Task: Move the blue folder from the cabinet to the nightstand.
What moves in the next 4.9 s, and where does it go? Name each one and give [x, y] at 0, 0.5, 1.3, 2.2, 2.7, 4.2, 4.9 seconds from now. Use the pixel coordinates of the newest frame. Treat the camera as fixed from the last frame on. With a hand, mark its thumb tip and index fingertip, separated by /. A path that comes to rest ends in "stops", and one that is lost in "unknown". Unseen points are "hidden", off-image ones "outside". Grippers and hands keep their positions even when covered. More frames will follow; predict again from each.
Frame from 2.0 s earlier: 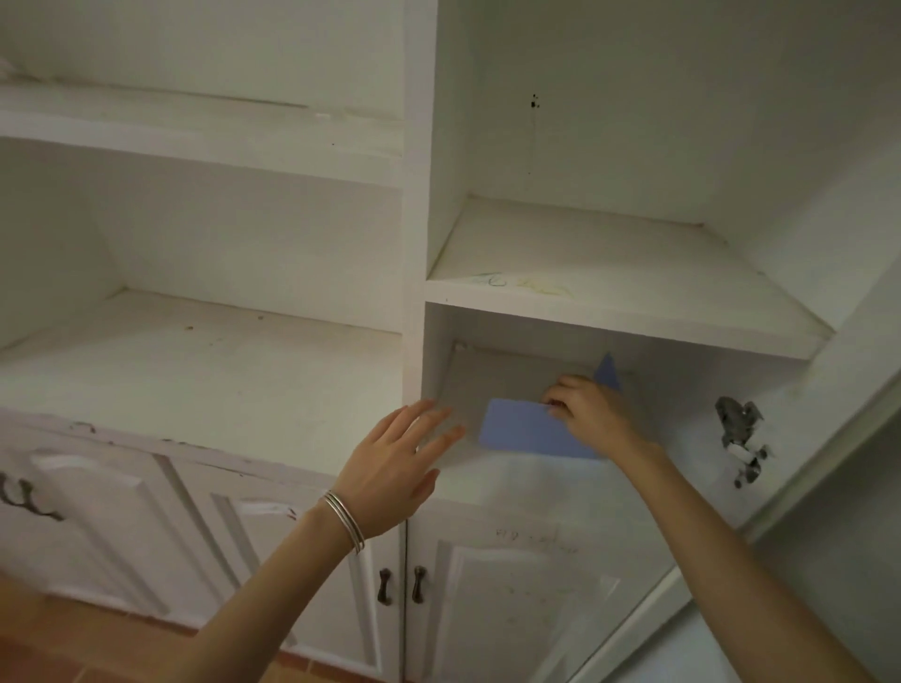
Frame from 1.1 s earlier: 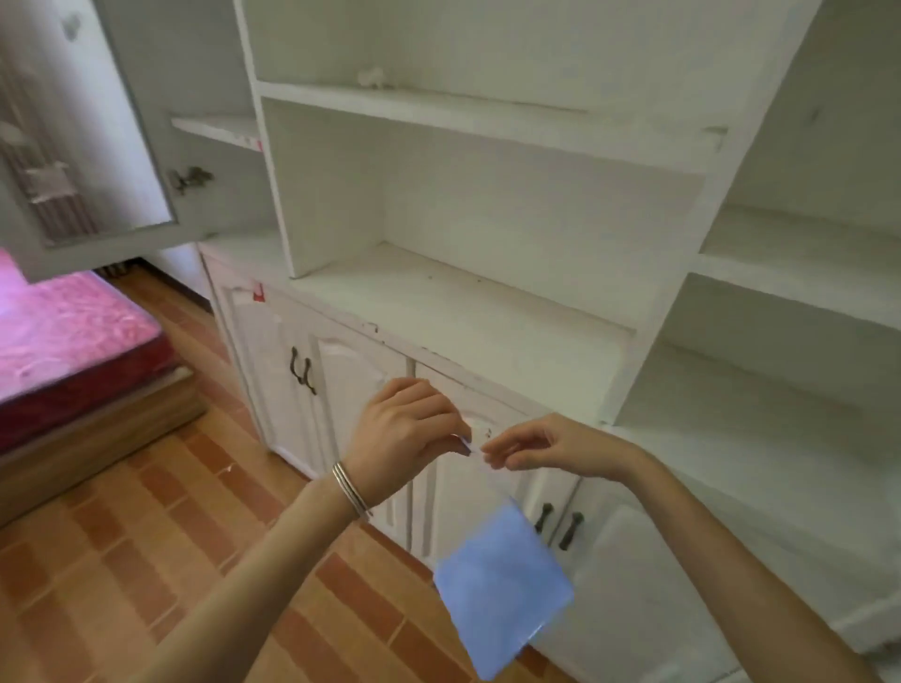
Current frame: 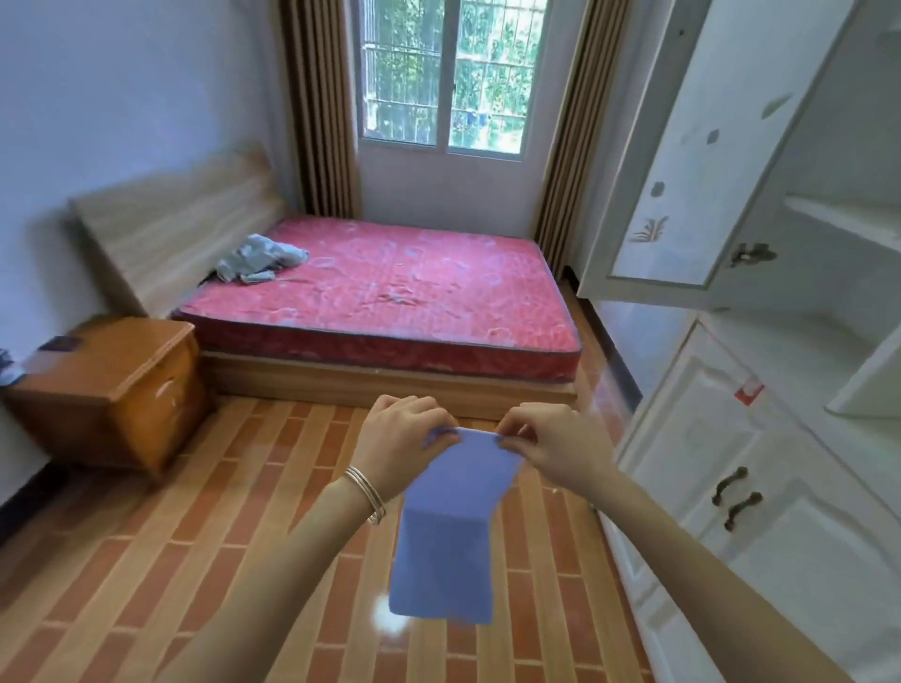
blue folder: [450, 521] [375, 347] [193, 276] [101, 238] [39, 259] [28, 349] [16, 347]
left hand: [454, 431]/[446, 434] [323, 420]/[323, 410] [144, 310]/[148, 310] [96, 270]/[98, 274] [38, 304]/[32, 293] [62, 372]/[43, 370] [36, 383]/[23, 381]
right hand: [501, 439]/[499, 440] [414, 299]/[409, 298] [241, 257]/[234, 252] [107, 217]/[101, 209] [33, 236]/[29, 235] [67, 353]/[54, 353] [53, 355]/[42, 354]

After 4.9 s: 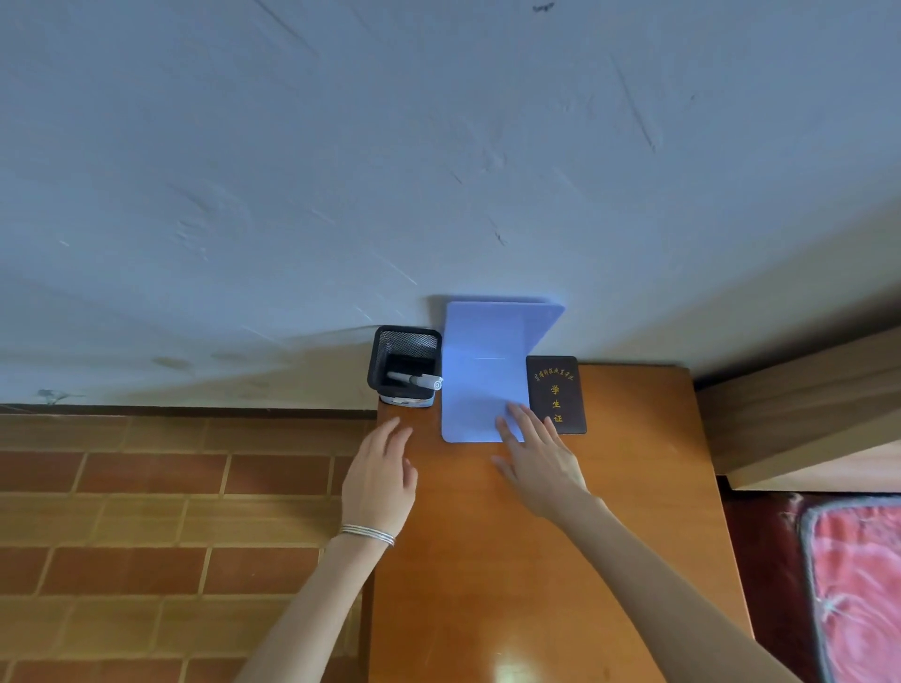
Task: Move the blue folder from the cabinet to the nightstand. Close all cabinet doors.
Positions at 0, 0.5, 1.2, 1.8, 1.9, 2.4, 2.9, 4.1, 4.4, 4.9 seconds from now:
blue folder: [489, 366] [489, 365] [523, 365] [523, 365] [523, 365] hidden hidden hidden hidden hidden
left hand: [408, 469]/[411, 436] [416, 445]/[415, 402] [518, 477]/[515, 427] unknown
right hand: [493, 446]/[500, 406] [490, 446]/[497, 406] [666, 473]/[647, 423] unknown

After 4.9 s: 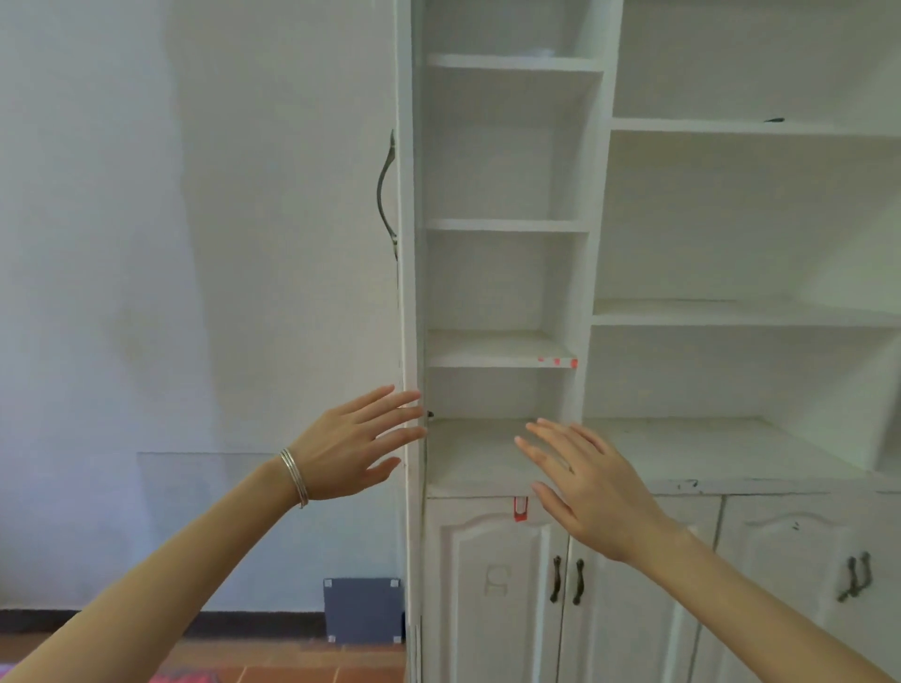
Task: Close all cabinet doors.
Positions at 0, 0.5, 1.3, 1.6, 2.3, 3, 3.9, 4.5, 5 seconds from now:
white glass cabinet door with red butterfly sticker: [408, 253] [377, 289] [483, 316] [520, 316] [534, 306] [514, 309] [520, 343] hidden hidden
left hand: [403, 452]/[422, 425] [426, 430]/[446, 411] [560, 428]/[569, 409] [599, 399]/[597, 391] [605, 367]/[609, 362] [592, 353]/[591, 349] [625, 415]/[622, 406] [821, 538]/[825, 529] outside
right hand: [534, 474]/[523, 439] [516, 460]/[514, 428] [626, 456]/[623, 433] [653, 438]/[646, 418] [641, 404]/[635, 389] [622, 391]/[614, 378] [660, 428]/[655, 414] outside/[899, 555] outside

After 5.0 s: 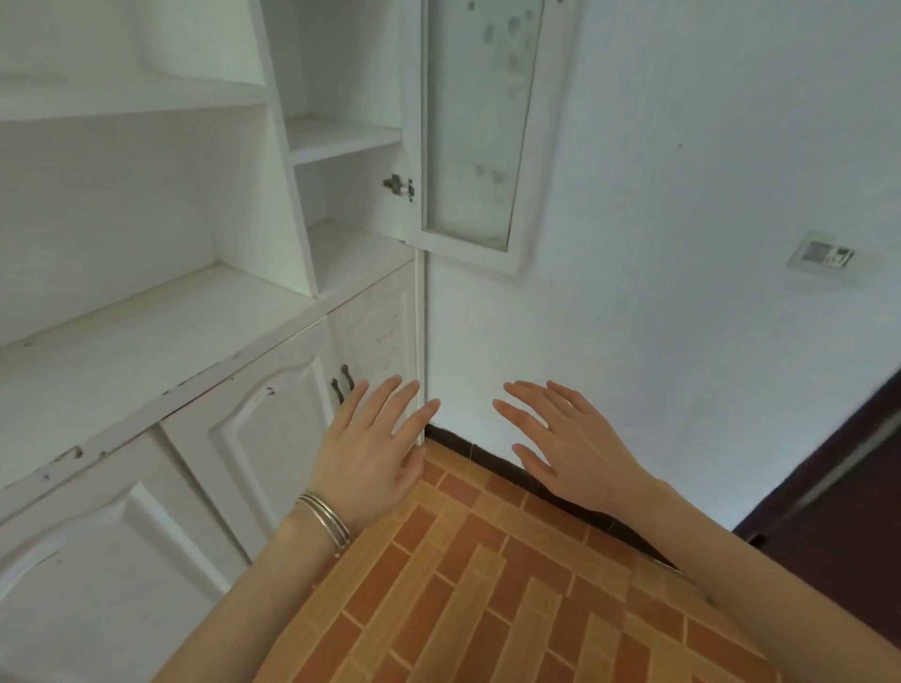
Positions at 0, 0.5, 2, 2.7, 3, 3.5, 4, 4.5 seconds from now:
white glass cabinet door with cartoon stickers: [481, 127] [481, 127] [507, 100] [449, 85] [396, 83] [364, 70] [350, 74] [354, 82]
left hand: [419, 449]/[426, 407] [481, 310]/[478, 290] [467, 208]/[456, 192] [360, 207]/[350, 188] [294, 185]/[284, 162] [239, 151]/[244, 111] [230, 138]/[220, 85] [234, 133]/[221, 83]
right hand: [517, 439]/[503, 405] [550, 318]/[539, 297] [516, 185]/[502, 176] [428, 206]/[406, 199] [356, 206]/[335, 195] [308, 207]/[289, 198] [286, 202]/[268, 193] [284, 201]/[269, 191]

